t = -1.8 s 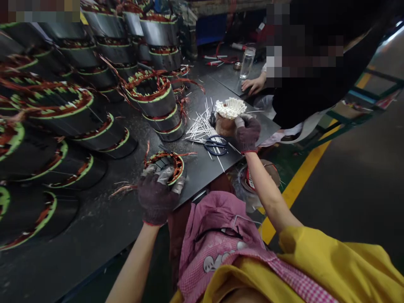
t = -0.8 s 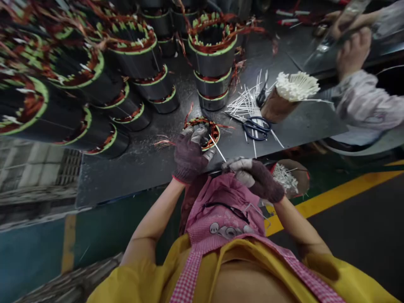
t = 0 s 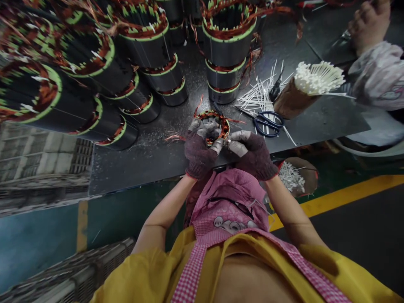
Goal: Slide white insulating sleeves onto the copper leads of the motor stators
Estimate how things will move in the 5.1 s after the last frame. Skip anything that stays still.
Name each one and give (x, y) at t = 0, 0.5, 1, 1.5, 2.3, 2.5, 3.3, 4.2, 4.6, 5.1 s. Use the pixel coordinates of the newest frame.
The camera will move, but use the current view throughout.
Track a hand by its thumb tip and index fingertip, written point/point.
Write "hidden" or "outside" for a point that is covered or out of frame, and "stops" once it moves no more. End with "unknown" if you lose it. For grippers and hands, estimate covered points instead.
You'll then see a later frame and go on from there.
thin white strip: (226, 141) (224, 140) (224, 140) (238, 124) (247, 124) (254, 122) (245, 114) (244, 118) stops
thin white strip: hidden hidden hidden hidden hidden hidden hidden (221, 129) (225, 142) (225, 143)
right hand: (226, 143)/(226, 143) (223, 142)/(224, 147) (220, 141)/(224, 145) (241, 130)/(237, 126) (233, 142)/(223, 135) (230, 140)/(222, 138) unknown

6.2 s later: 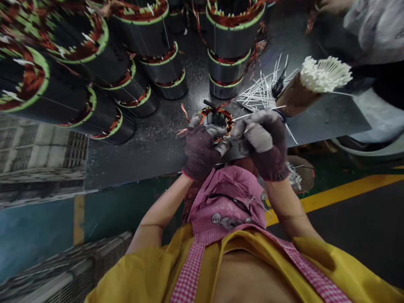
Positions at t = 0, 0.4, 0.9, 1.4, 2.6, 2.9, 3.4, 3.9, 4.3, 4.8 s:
thin white strip: (242, 117) (254, 118) (238, 90) (231, 81) stops
thin white strip: (227, 137) (215, 113) (205, 115) (210, 113) stops
thin white strip: hidden hidden hidden (278, 103) (229, 139) (228, 139) (226, 131) (227, 128) (232, 124) (240, 123)
left hand: (224, 136)/(222, 131) (213, 131)/(210, 117) (223, 140)/(220, 132) (223, 137)/(220, 131) (222, 136)/(221, 128) (224, 133)/(223, 135) (223, 136)/(224, 134) (223, 138)/(223, 131) (226, 138)/(223, 131) (227, 140)/(222, 131)
right hand: (247, 125)/(245, 129) (233, 134)/(233, 135) (318, 92)/(317, 91) (275, 136)/(267, 132) (231, 143)/(229, 144) (229, 143)/(229, 146) (224, 139)/(224, 139) (228, 143)/(226, 146) (235, 116)/(229, 119) (226, 111)/(221, 105)

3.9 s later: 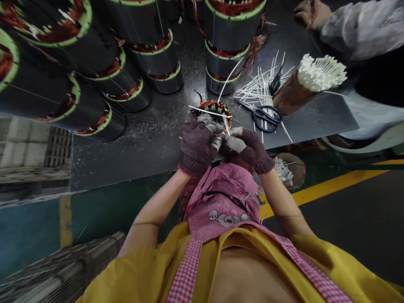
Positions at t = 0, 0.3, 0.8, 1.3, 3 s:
blue-handled scissors: (263, 116) (263, 116) (263, 116) (263, 116) (249, 161)
thin white strip: (228, 78) (230, 81) (228, 80) (222, 78) (212, 75)
thin white strip: (226, 126) (231, 123) (239, 122) (250, 119) hidden
left hand: (221, 136)/(221, 130) (224, 136)/(221, 130) (224, 138)/(219, 130) (227, 137)/(224, 132) (227, 134)/(226, 123)
right hand: (226, 142)/(224, 144) (234, 114)/(228, 117) (225, 109)/(218, 103) unknown

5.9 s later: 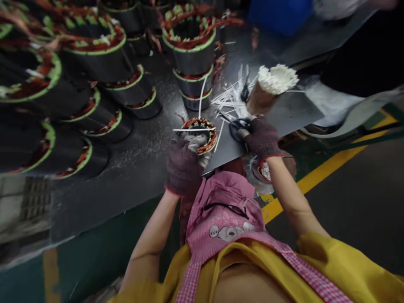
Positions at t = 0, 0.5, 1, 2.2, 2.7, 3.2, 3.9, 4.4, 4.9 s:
thin white strip: (201, 97) (204, 90) (210, 99) stops
thin white strip: hidden (298, 87) (274, 112) (223, 163) (219, 161) (208, 149) (207, 144) (204, 128) (215, 155)
left hand: (205, 153)/(205, 141) (204, 150)/(206, 147) (208, 155)/(206, 149) (207, 156)/(204, 148) (210, 156)/(205, 148) (207, 157)/(205, 147) (209, 153)/(202, 150) (204, 153)/(202, 139) (211, 151)/(210, 151)
right hand: (238, 131)/(241, 124) (281, 90)/(278, 92) (286, 114)/(282, 112) (245, 197)/(242, 189) (235, 188)/(234, 184) (216, 167)/(215, 166) (216, 164)/(215, 163) (215, 160)/(214, 159) (217, 160)/(217, 162)

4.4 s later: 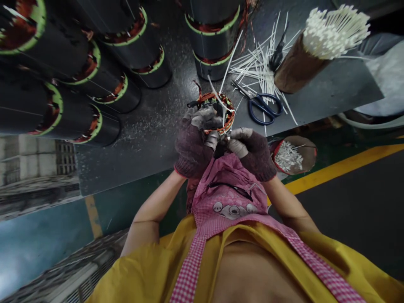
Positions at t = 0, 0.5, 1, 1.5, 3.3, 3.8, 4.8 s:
blue-handled scissors: (259, 104) (259, 104) (259, 104) (259, 104) hidden (281, 92) (269, 104)
thin white strip: (230, 61) (227, 63) (226, 64) (226, 64) (218, 66) (213, 61) (205, 55)
thin white strip: (219, 101) (227, 136) (228, 135) (225, 126) hidden hidden hidden
left hand: (216, 132)/(215, 116) (224, 131)/(223, 131) (224, 130)/(223, 131) (223, 132)/(223, 131) (228, 123)/(224, 120) (228, 131)/(218, 115) (225, 132)/(220, 125)
right hand: (227, 142)/(226, 140) (230, 142)/(229, 144) (228, 139)/(228, 143) (223, 135)/(223, 131) unknown

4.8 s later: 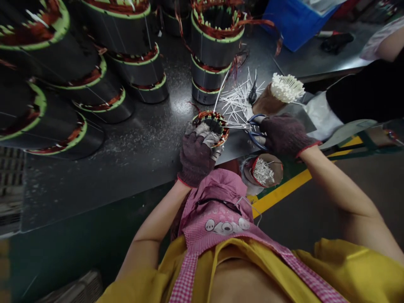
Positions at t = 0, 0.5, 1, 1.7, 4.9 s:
small copper-wound motor stator: (210, 130) (211, 131) (210, 132) (208, 134) (223, 98)
blue-handled scissors: (250, 128) (245, 126) (242, 125) hidden (251, 124)
thin white strip: (221, 89) (178, 112) (178, 112) (178, 112) hidden
left hand: (221, 147)/(217, 141) (214, 148)/(214, 144) (214, 149)/(212, 145) (211, 152)/(210, 146) unknown

